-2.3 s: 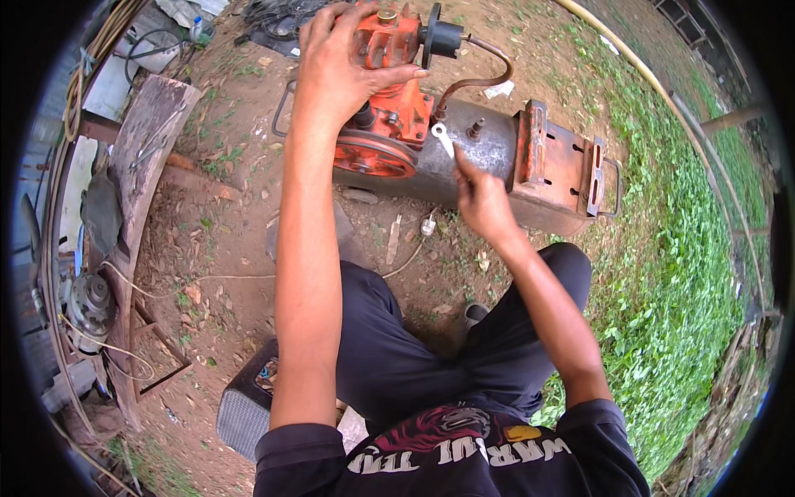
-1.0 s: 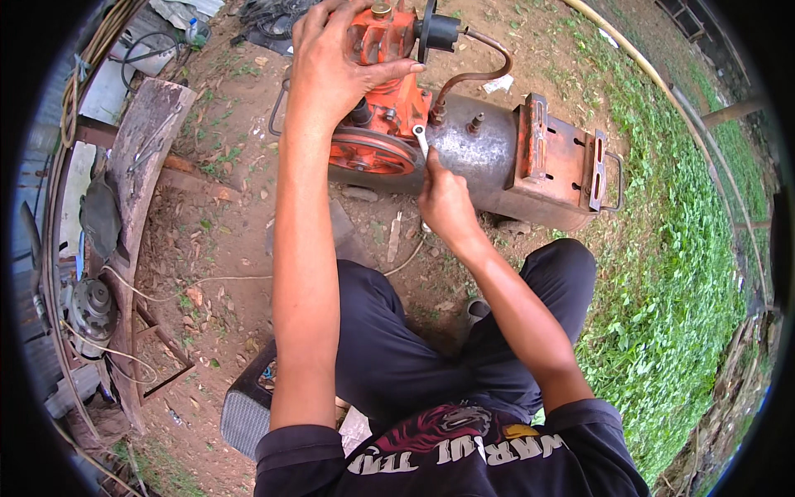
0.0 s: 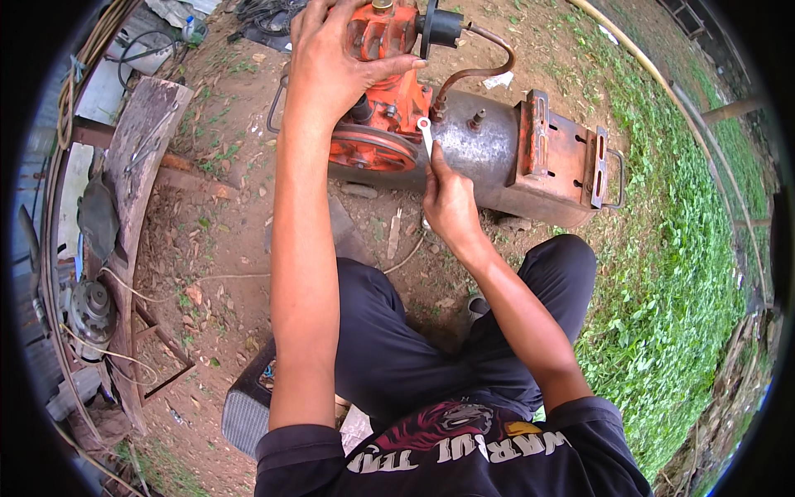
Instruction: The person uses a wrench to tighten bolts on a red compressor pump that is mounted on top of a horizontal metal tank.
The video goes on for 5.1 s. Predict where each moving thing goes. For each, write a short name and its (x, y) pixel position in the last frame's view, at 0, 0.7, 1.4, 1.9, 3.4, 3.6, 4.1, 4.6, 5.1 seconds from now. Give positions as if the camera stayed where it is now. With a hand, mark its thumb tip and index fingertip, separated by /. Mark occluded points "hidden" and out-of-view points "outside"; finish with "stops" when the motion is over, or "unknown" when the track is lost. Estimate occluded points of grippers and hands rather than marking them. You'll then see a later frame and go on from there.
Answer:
silver combination wrench: (431, 150) (458, 128) (436, 145) (452, 145) (428, 147) (433, 144) (447, 151) (432, 147) (442, 155)
right hand: (434, 176)/(439, 146) (479, 149)/(459, 120) (459, 170)/(441, 135) (455, 165)/(454, 141) (438, 187)/(438, 144) (461, 178)/(437, 134) (459, 174)/(457, 147) (460, 173)/(444, 140) (452, 177)/(449, 153)

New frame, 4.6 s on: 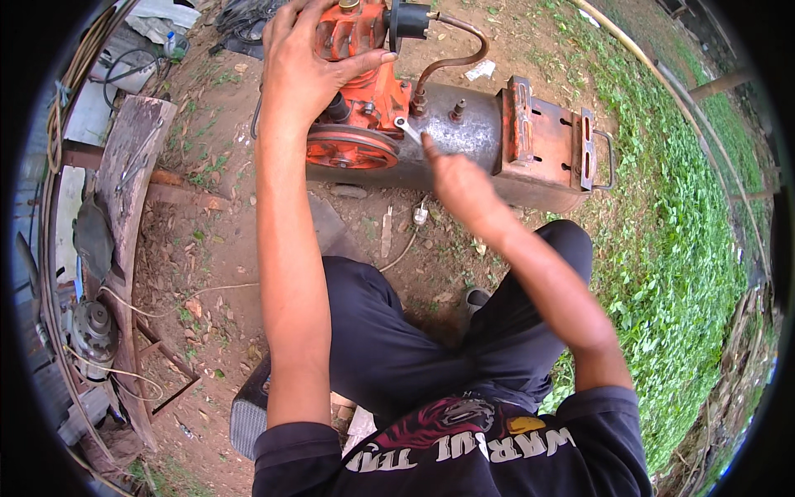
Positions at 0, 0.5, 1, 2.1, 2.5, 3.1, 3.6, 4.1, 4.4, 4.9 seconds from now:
silver combination wrench: (420, 140) (430, 148) (423, 157) (437, 147) (416, 148) (466, 129) (430, 159) (422, 136) (422, 134) (433, 141)
left hand: (384, 59)/outside (390, 57)/outside (387, 58)/outside (390, 59)/outside (388, 58)/outside (388, 52)/outside (375, 54)/outside (356, 50)/outside (348, 45)/outside (343, 46)/outside
right hand: (450, 164)/(432, 133) (442, 169)/(437, 145) (424, 181)/(427, 154) (449, 167)/(444, 141) (424, 176)/(423, 150) (470, 152)/(467, 133) (424, 150)/(414, 163) (425, 123)/(409, 128) (418, 124)/(407, 128) (439, 137)/(420, 143)

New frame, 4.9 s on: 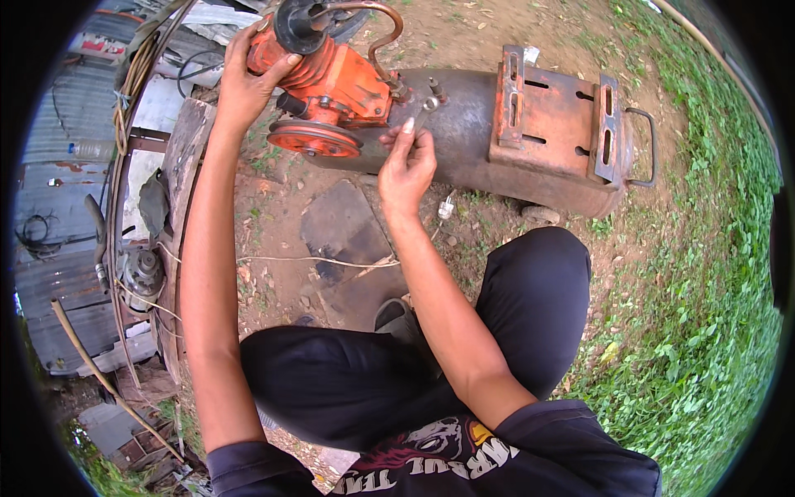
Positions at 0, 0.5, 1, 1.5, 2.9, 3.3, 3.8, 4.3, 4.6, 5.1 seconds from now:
silver combination wrench: (407, 128) (397, 137) (402, 134) (401, 135) (450, 105) (463, 7) (425, 65) (439, 66) (447, 66) (458, 67)
left hand: (295, 56)/(262, 22) (294, 54)/(262, 24) (297, 53)/(267, 21) (298, 53)/(266, 21) (294, 28)/(268, 21) (334, 19)/(286, 11) (334, 28)/(282, 18) (329, 36)/(279, 19) (323, 35)/(278, 23) (321, 40)/(277, 25)
right hand: (410, 123)/(397, 131) (384, 121)/(382, 122) (384, 121)/(385, 128) (380, 120)/(385, 127) (462, 80)/(429, 88) (455, 8)/(476, 22) (400, 68)/(437, 71) (423, 74)/(426, 75) (420, 75)/(427, 74) (467, 71)/(465, 60)

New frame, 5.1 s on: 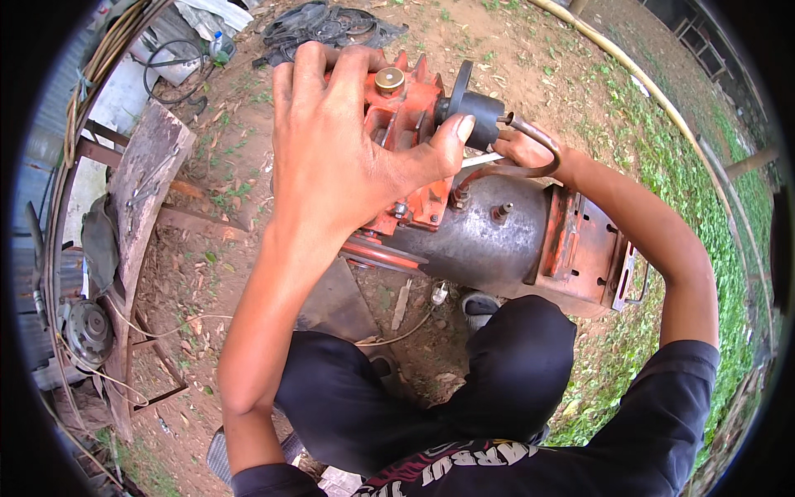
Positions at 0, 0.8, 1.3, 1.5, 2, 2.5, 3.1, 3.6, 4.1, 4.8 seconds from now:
silver combination wrench: (492, 158) (486, 87) (509, 169) (490, 168) (488, 168) (466, 147) (489, 160) (485, 154) (480, 151) (473, 147)
left hand: (440, 133)/(378, 73) (456, 152)/(372, 71) (419, 137)/(372, 64) (417, 125)/(371, 59) (439, 120)/(379, 65) (457, 129)/(370, 61) (476, 137)/(347, 83) (491, 136)/(352, 78) (480, 131)/(351, 78) (485, 126)/(362, 61)
right hand: (500, 165)/(501, 152) (460, 85)/(474, 74) (513, 178)/(524, 166) (506, 182)/(504, 178) (496, 167)/(495, 168) (467, 131)/(463, 125) (494, 165)/(496, 159) (504, 164)/(492, 155) (483, 92)/(469, 78) (450, 165)/(460, 161)

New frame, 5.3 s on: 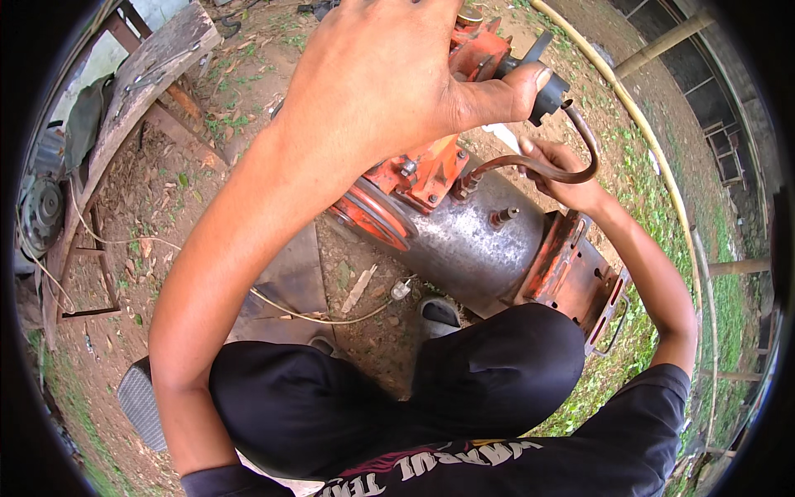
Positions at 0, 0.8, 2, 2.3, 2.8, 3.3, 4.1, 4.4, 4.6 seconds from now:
silver combination wrench: (517, 147) (494, 158) (557, 148) (534, 238) (475, 240) (450, 245) (474, 227) (484, 226) (440, 246)
left hand: (528, 102)/(436, 8) (559, 123)/(430, 17) (547, 108)/(433, 6) (546, 113)/(442, 17) (475, 119)/(451, 16) (499, 113)/(454, 19) (513, 119)/(448, 22) (513, 98)/(448, 16) (509, 93)/(446, 18)
right hand: (516, 150)/(516, 170) (505, 160)/(495, 157) (562, 156)/(571, 158) (547, 247)/(548, 246) (479, 251)/(484, 263) (447, 241)/(444, 288) (466, 230)/(491, 255) (471, 234)/(472, 256) (434, 240)/(419, 256)

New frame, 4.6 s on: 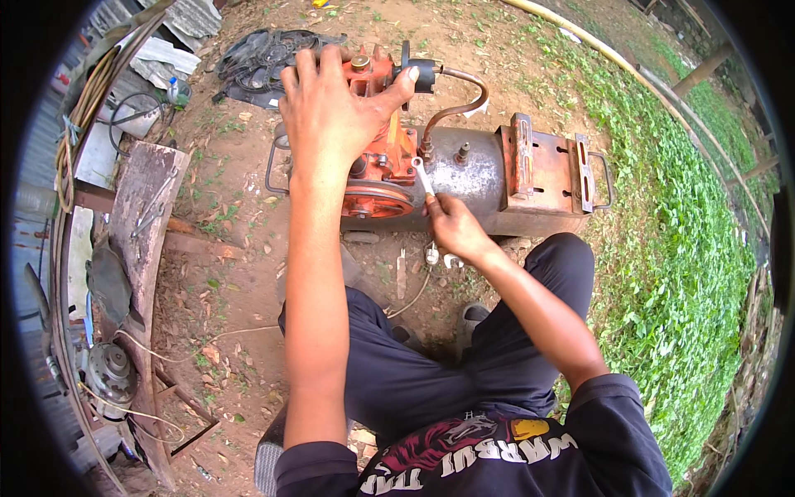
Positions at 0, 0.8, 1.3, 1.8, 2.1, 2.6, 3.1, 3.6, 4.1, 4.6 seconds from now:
silver combination wrench: (434, 201) (420, 208) (439, 194) (439, 205) (413, 214) (441, 188) (438, 211) (413, 217) (422, 212) (445, 172)
right hand: (427, 200)/(424, 218) (414, 199)/(413, 222) (429, 185)/(450, 205) (439, 205)/(435, 225) (411, 208)/(404, 227) (435, 182)/(454, 204) (440, 207)/(436, 230) (411, 215)/(402, 236) (418, 206)/(417, 228) (444, 175)/(454, 192)

